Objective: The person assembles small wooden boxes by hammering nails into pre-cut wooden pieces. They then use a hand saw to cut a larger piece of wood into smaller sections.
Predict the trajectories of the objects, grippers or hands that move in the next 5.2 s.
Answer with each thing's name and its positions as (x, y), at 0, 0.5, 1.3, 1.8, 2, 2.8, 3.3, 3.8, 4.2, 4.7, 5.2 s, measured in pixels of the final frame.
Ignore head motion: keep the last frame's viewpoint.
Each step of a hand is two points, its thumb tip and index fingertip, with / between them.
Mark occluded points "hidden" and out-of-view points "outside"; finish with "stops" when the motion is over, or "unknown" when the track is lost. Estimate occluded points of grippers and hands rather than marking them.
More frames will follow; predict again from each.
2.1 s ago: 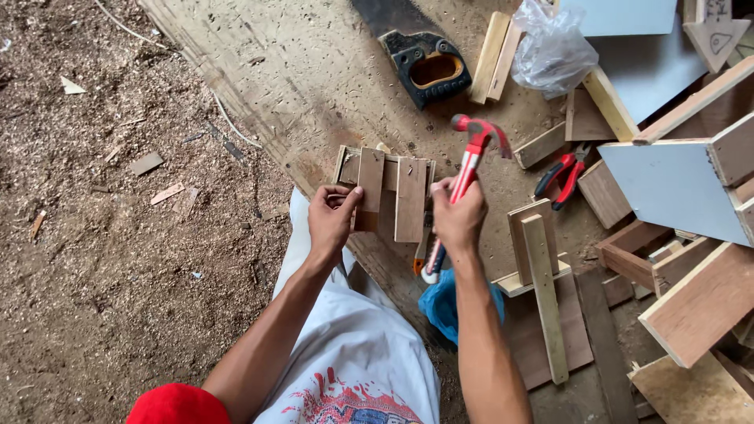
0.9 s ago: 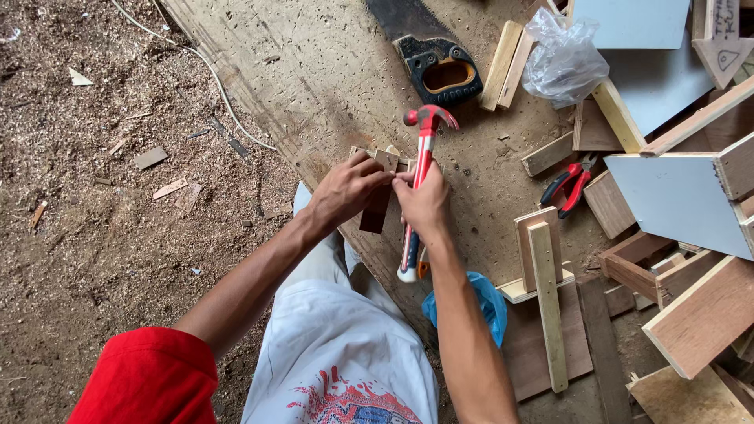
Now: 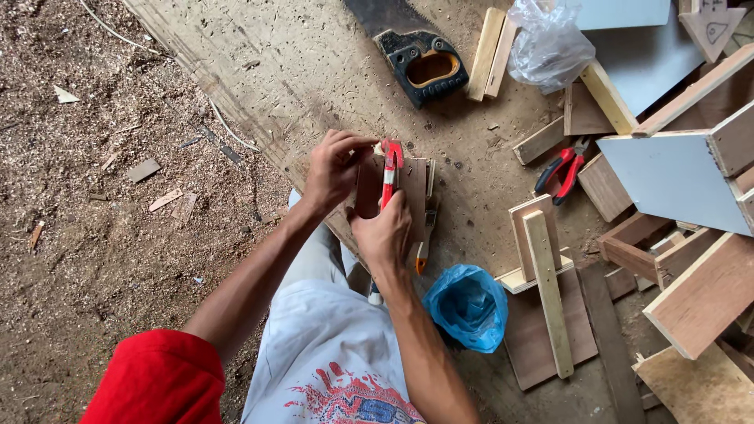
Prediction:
red claw hammer: (386, 196) (387, 194) (389, 196) (388, 193) (390, 193) (406, 199) (394, 196) (387, 193) (391, 193) (397, 194) (399, 195)
small partly built wooden box: (406, 188) (409, 186) (411, 188) (410, 185) (411, 187) (418, 185) (411, 185) (408, 185) (409, 183) (391, 182) (390, 181)
left hand: (369, 153)/(376, 139) (370, 157)/(373, 137) (372, 154)/(369, 131) (369, 155)/(368, 132) (373, 156)/(369, 133) (373, 160)/(372, 150) (370, 159)/(370, 146) (368, 157)/(368, 145) (368, 158)/(369, 145) (374, 156)/(369, 127) (371, 158)/(367, 125)
right hand: (349, 206)/(382, 201) (348, 206)/(382, 202) (349, 207)/(384, 200) (348, 208)/(384, 198) (348, 209)/(383, 199) (393, 199)/(403, 213) (346, 207)/(388, 200) (352, 206)/(383, 197) (355, 202)/(384, 197) (384, 192)/(397, 197) (385, 191)/(398, 193)

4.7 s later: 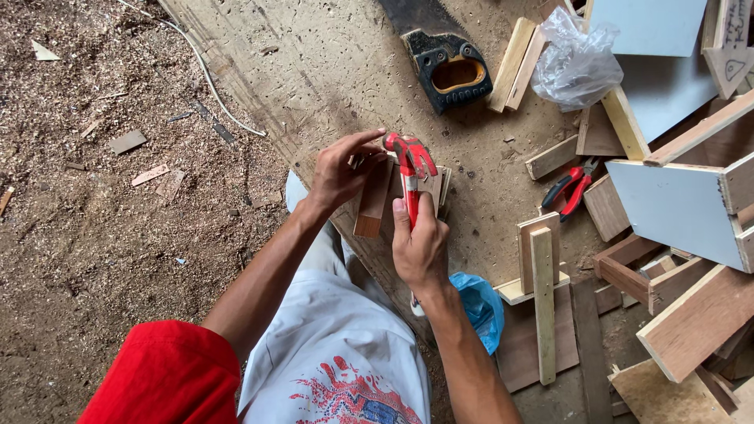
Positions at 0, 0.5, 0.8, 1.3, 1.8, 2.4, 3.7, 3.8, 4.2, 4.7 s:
red claw hammer: (411, 200) (411, 201) (409, 198) (413, 193) (420, 194) (409, 192) (423, 185) (412, 188) (428, 188) (427, 197)
small partly built wooden box: (399, 186) (399, 185) (416, 182) (400, 180) (402, 178) (417, 177) (403, 178) (405, 179) stops
left hand: (383, 158)/(383, 128) (380, 160)/(381, 126) (380, 159)/(380, 128) (380, 159)/(378, 125) (378, 158)/(378, 148) (379, 164)/(382, 145) stops
right hand: (399, 198)/(409, 203) (399, 197)/(410, 199) (399, 200)/(410, 203) (402, 190)/(414, 190) (406, 193)/(416, 200) (398, 193)/(408, 190) (410, 184)/(420, 170) (399, 190)/(409, 187) (412, 181)/(420, 183) (411, 189)/(418, 178)

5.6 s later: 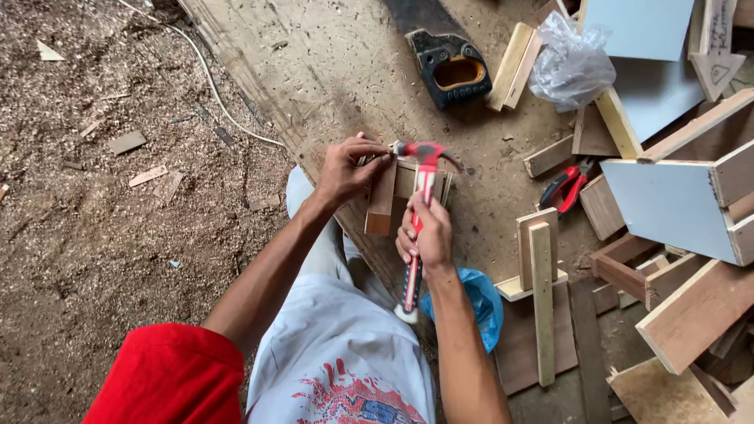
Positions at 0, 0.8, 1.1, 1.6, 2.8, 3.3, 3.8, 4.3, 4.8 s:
red claw hammer: (421, 206) (424, 205) (415, 195) (419, 208) (406, 213) (406, 209) (407, 210) (431, 212) (416, 212)
small partly built wooden box: (408, 185) (408, 191) (422, 189) (417, 197) (420, 202) (421, 200) (419, 199) (402, 197) (405, 200)
left hand: (389, 160)/(390, 149) (387, 155)/(390, 147) (388, 159)/(390, 151) (389, 166)/(391, 158) (373, 145)/(379, 145) (389, 184)/(377, 133) (389, 183)/(376, 128) (391, 182)/(370, 132) (390, 184)/(370, 138)
right hand: (419, 196)/(410, 209) (413, 192)/(414, 186) (408, 192)/(414, 189) (408, 203)/(412, 198) (365, 221)/(401, 216) (363, 221)/(399, 214) (368, 216)/(398, 215) (420, 214)/(423, 213) (408, 212)/(415, 215)

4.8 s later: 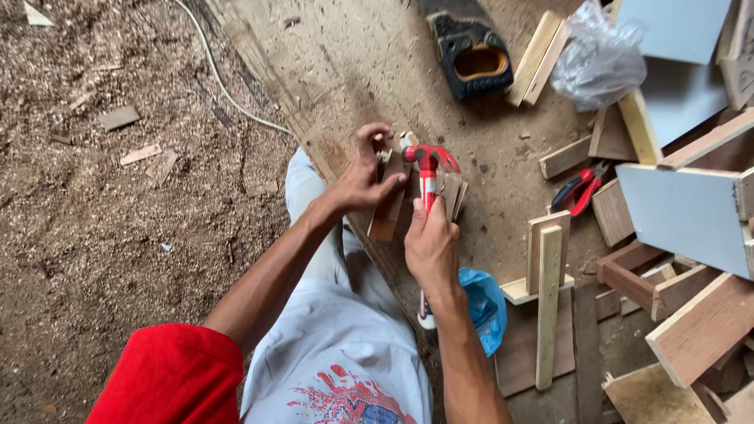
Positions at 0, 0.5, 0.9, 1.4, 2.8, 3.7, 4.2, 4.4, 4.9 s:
red claw hammer: (429, 205) (443, 200) (433, 206) (462, 247) (489, 241) stops
small partly built wooden box: (417, 192) (416, 190) (412, 196) (414, 195) (441, 194) (441, 194) (441, 194) (407, 178) (401, 187)
short brown plywood slat: (389, 199) (385, 197) (379, 208) (398, 197) hidden outside (533, 289) (588, 269) (552, 225)
left hand: (402, 176)/(383, 128) (396, 175)/(377, 129) (399, 174)/(381, 128) (397, 165)/(387, 133) (498, 318)/(504, 318) (511, 332)/(529, 313) (404, 192)/(403, 165) (352, 161)/(343, 132) (330, 162)/(338, 122)
right hand: (421, 205)/(428, 208) (433, 194)/(435, 192) (424, 204)/(426, 205) (445, 236)/(453, 249) (490, 272)/(551, 239) (499, 278)/(532, 273) (408, 244)/(413, 242) (422, 241)/(424, 228) (445, 221)/(473, 208)

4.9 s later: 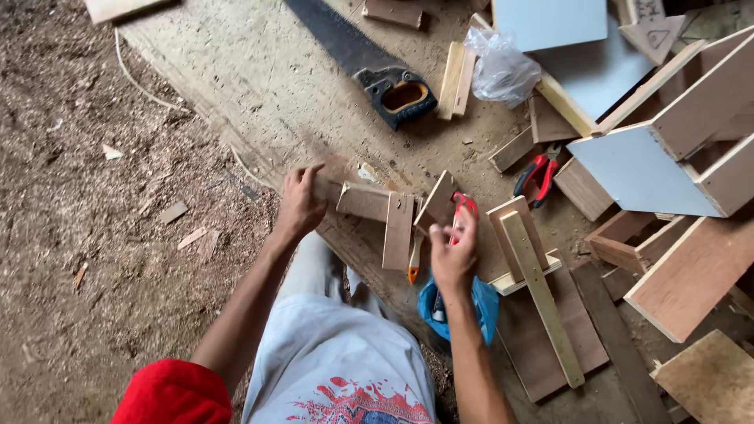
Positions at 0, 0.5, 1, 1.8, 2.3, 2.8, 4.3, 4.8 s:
small partly built wooden box: (373, 206) (368, 222) (348, 214) (344, 203) (351, 209) (358, 210) stops
short brown plywood slat: (437, 205) (388, 177) stops
left hand: (321, 200)/(319, 164) (339, 230)/(344, 199) (328, 231)/(341, 186) (347, 228)/(363, 182) (345, 228)/(365, 188) (347, 227)/(356, 182) (352, 230)/(359, 190) (351, 231)/(359, 191)
right hand: (435, 228)/(462, 210) (372, 258)/(418, 234) (379, 257)/(398, 232) (327, 222)/(362, 192) (332, 231)/(358, 185) (343, 231)/(359, 197) (346, 233)/(361, 201) (346, 232)/(358, 208)

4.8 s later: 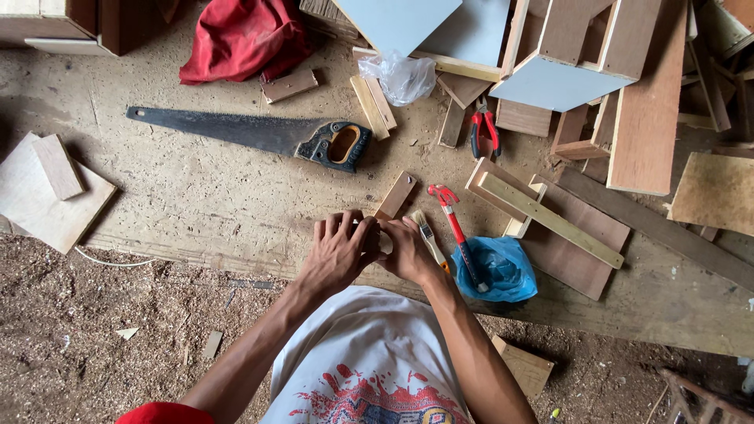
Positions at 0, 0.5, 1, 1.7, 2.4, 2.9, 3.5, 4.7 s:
small partly built wooden box: (383, 241) (379, 242) (377, 243) (374, 240) (373, 244) (350, 248) (356, 250) (382, 239)
left hand: (380, 255)/(369, 217) (384, 258)/(366, 218) (384, 263)/(368, 217) (368, 234)/(369, 222) (358, 227)/(370, 223) (333, 242)/(346, 236) (339, 244)/(352, 234) (372, 234)/(367, 226)
right hand: (374, 254)/(375, 229) (380, 254)/(375, 231) (375, 240)/(375, 216) (387, 243)/(387, 225) (379, 247)/(384, 228) (354, 251)/(359, 235) (363, 255)/(368, 240) (458, 254)/(471, 256)

